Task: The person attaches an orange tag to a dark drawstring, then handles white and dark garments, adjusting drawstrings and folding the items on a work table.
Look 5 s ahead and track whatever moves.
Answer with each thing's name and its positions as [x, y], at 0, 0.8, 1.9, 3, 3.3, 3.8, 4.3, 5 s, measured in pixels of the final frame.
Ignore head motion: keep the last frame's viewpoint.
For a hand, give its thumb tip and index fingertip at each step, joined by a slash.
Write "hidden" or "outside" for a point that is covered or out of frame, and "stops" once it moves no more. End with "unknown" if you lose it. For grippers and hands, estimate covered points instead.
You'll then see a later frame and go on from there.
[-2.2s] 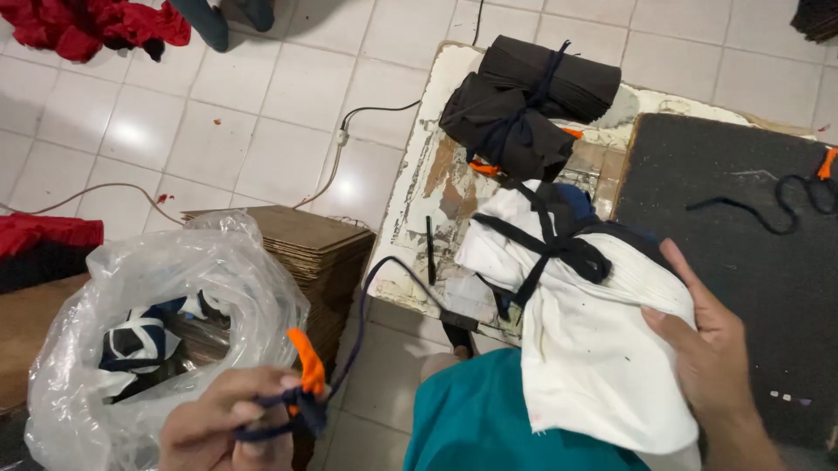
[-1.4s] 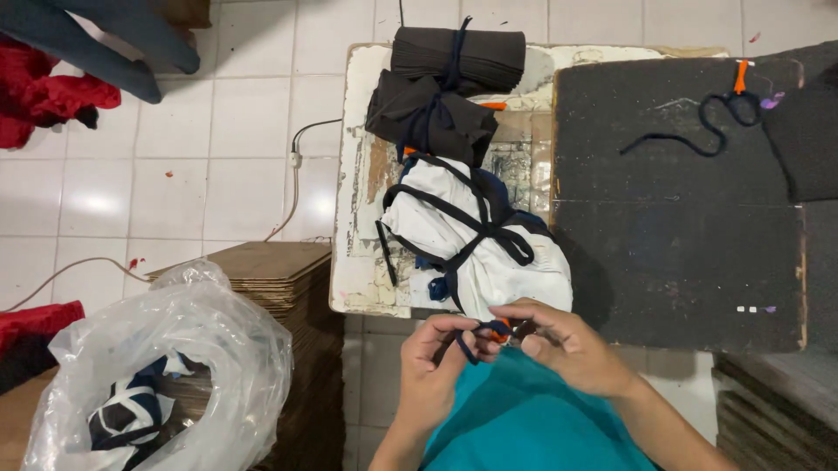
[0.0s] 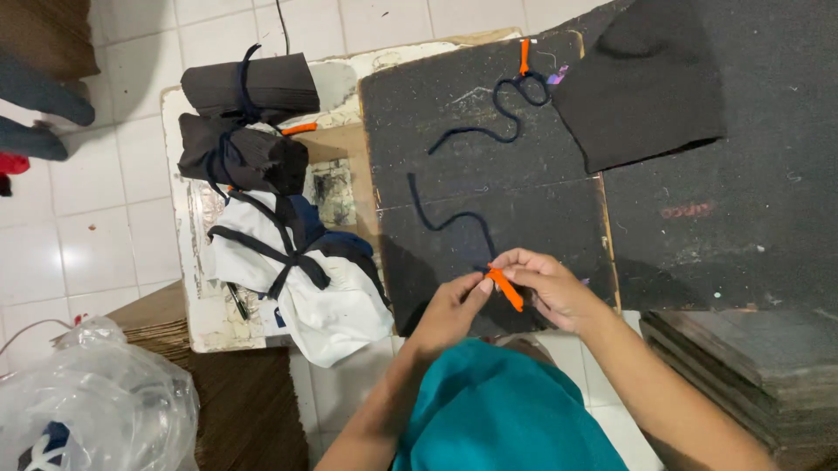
navy drawstring with orange tag: [496, 272] [477, 238] [468, 200] [493, 226] [502, 232] [511, 227] [514, 225] [513, 220]
left hand: [492, 284]/[497, 279] [469, 237]/[463, 212] [468, 205]/[462, 206] [499, 238]/[495, 237] [504, 245]/[501, 246] [509, 238]/[506, 244] [507, 235]/[501, 244] [504, 235]/[496, 231]
right hand: [505, 270]/[498, 262] [492, 261]/[495, 254] [482, 206]/[485, 204] [500, 231]/[504, 228] [510, 235]/[515, 233] [519, 228]/[526, 228] [535, 219]/[537, 219] [533, 262]/[514, 236]

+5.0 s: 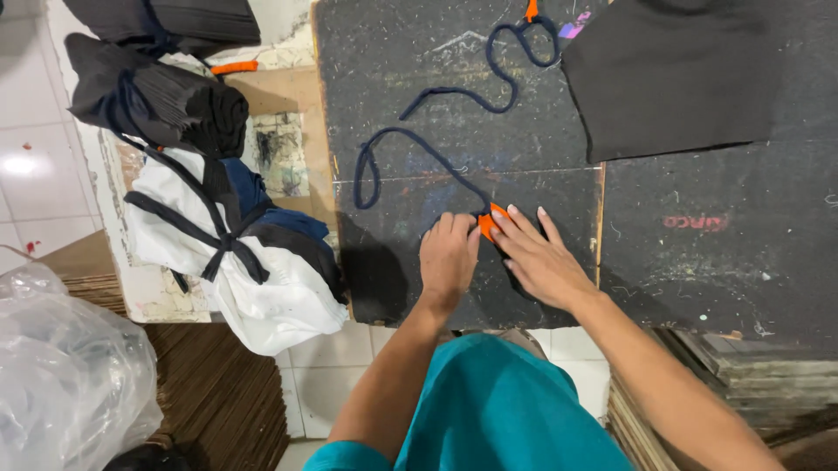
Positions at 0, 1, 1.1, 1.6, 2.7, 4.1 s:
left hand: [478, 231]/[469, 226] [500, 229]/[487, 229] [498, 231]/[488, 230] [493, 236]/[487, 237] [490, 225]/[482, 213] [477, 230]/[473, 234]
right hand: [508, 264]/[491, 232] [507, 245]/[508, 233] [509, 239]/[509, 235] [509, 247]/[509, 247] [488, 276]/[495, 227] [489, 282]/[486, 233]

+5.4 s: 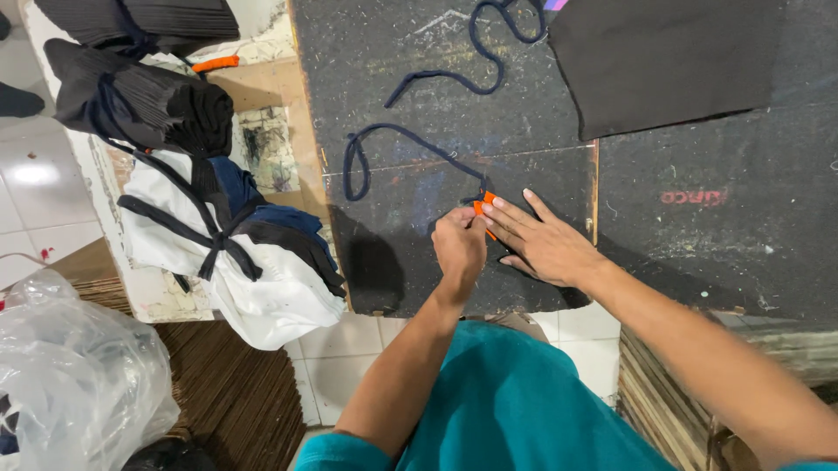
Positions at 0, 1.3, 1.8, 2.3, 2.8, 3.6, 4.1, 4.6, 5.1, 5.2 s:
left hand: [480, 218]/[476, 215] [479, 231]/[483, 230] [482, 234]/[482, 235] [480, 236]/[482, 235] [485, 233]/[484, 232] [481, 241]/[476, 233] [488, 257]/[484, 213] [483, 261]/[485, 216] [496, 269]/[498, 219] [503, 264]/[507, 214]
right hand: [500, 263]/[484, 222] [498, 248]/[478, 217] [498, 246]/[483, 220] [497, 245]/[477, 218] [497, 240]/[479, 218] [497, 257]/[480, 219] [496, 267]/[489, 222] [498, 260]/[497, 218] [524, 245]/[526, 224] [514, 234]/[524, 221]

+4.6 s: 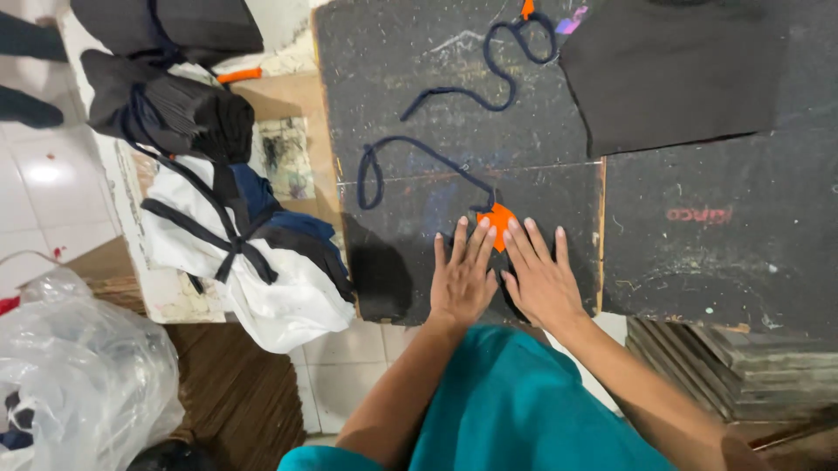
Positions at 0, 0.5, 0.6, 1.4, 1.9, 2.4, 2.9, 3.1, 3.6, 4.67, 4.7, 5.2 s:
black pen: [196, 284] [196, 284] [196, 284] [196, 284] [196, 284] [196, 284] [196, 284] [196, 284] [196, 284] [177, 267] [180, 263] [259, 308]
left hand: [489, 272]/[493, 228] [502, 280]/[505, 231] [509, 276]/[513, 227] [510, 274]/[509, 225] [506, 277]/[508, 225] [504, 284]/[499, 230] [502, 292]/[499, 234] [498, 295]/[505, 241] [489, 304]/[498, 251] [193, 284]/[178, 287] [197, 279]/[184, 284] [221, 340]/[219, 332]
right hand: [504, 272]/[504, 231] [529, 257]/[532, 237] [520, 247]/[530, 234] [516, 231]/[524, 225] [533, 245]/[517, 223] [526, 241]/[506, 213] [534, 257]/[513, 222] [534, 254]/[517, 222] [510, 266]/[495, 234] [514, 268]/[513, 226] [507, 271]/[509, 225] [403, 368]/[418, 330]

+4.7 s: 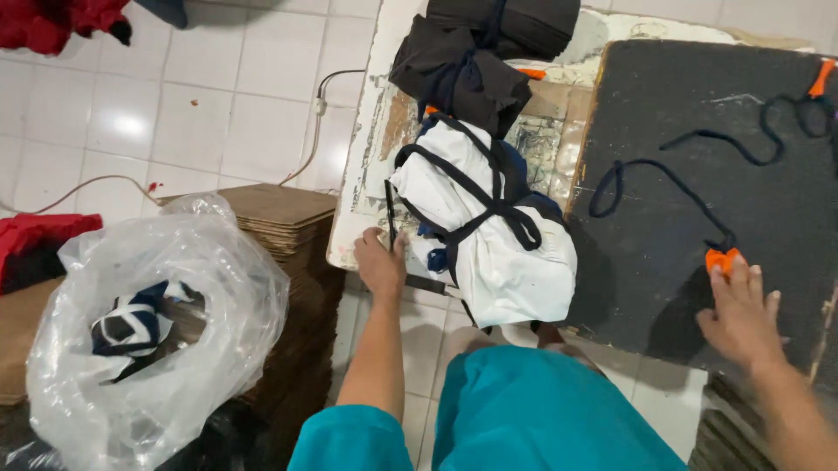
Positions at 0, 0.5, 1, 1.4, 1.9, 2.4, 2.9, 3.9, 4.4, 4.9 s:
white and navy garment bundle tied with black strap: [488, 220] [488, 220] [488, 220] [488, 220] [488, 220] [456, 210] [468, 216] [470, 216] [458, 223] [462, 228]
black pen: [390, 213] [490, 272] [637, 359] [658, 352] [640, 323] [631, 327] [565, 247] [514, 188] [502, 232] [486, 210]
left hand: [402, 232]/[381, 234] [471, 286]/[468, 278] [565, 363]/[566, 340] [411, 245]/[406, 230] [375, 196]/[372, 183] [363, 131]/[360, 138] [437, 218]/[443, 192] [441, 263]/[435, 230] [397, 244]/[398, 225] [478, 277]/[476, 255]
right hand: [706, 313]/[721, 270] [633, 370]/[640, 339] [628, 324]/[585, 325] [627, 330]/[607, 301] [599, 314]/[591, 306] [592, 318]/[589, 307] [532, 246]/[534, 231] [474, 219]/[468, 216] [487, 245]/[475, 242] [475, 241]/[464, 247]

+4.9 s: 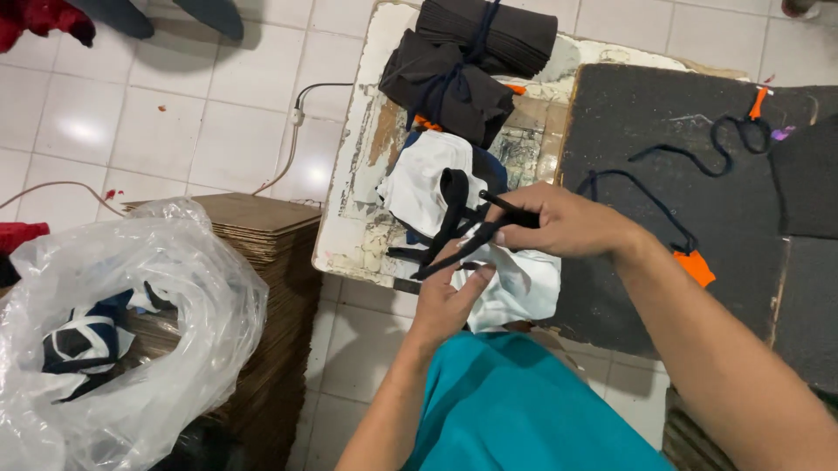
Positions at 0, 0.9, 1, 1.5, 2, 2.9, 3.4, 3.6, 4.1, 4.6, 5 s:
black pen: [504, 205] [524, 246] [521, 249] [509, 232] [513, 221] [496, 223] [494, 214] [499, 220] [597, 228] [586, 296] [583, 323]
left hand: [494, 272]/[491, 250] [469, 271]/[473, 257] [466, 270]/[474, 260] [451, 252]/[456, 242] [460, 242]/[451, 220] [461, 232]/[454, 236] [452, 219]/[453, 215] [451, 216]/[452, 211] [416, 252]/[413, 242] [550, 326]/[547, 298] [546, 342]/[548, 329]
right hand: [495, 234]/[483, 241] [499, 248]/[507, 266] [487, 257]/[497, 268] [490, 248]/[491, 243] [504, 231]/[503, 225] [485, 231]/[500, 234] [491, 228]/[499, 221] [491, 229]/[501, 223] [585, 242]/[581, 250] [583, 286]/[564, 302] [569, 319]/[566, 322]

